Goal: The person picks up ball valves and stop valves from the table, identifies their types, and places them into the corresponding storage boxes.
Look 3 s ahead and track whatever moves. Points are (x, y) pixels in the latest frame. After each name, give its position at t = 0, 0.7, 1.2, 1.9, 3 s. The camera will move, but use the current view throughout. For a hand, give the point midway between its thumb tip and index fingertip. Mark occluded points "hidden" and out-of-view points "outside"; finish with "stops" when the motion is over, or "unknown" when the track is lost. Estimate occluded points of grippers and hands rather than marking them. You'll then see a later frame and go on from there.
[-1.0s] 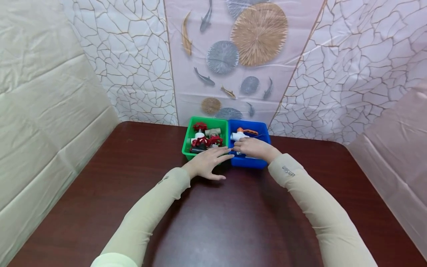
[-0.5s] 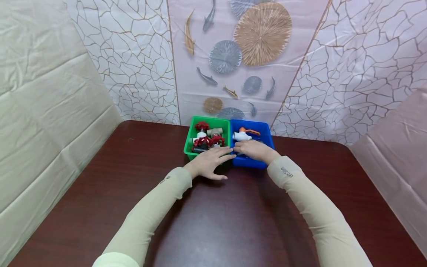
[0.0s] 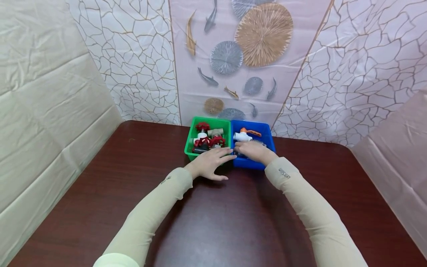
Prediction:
silver metal ball valve: hidden (248, 148) (250, 148) (256, 144) (258, 145)
right hand: (241, 153) (243, 152) (249, 151) (258, 150) (267, 145)

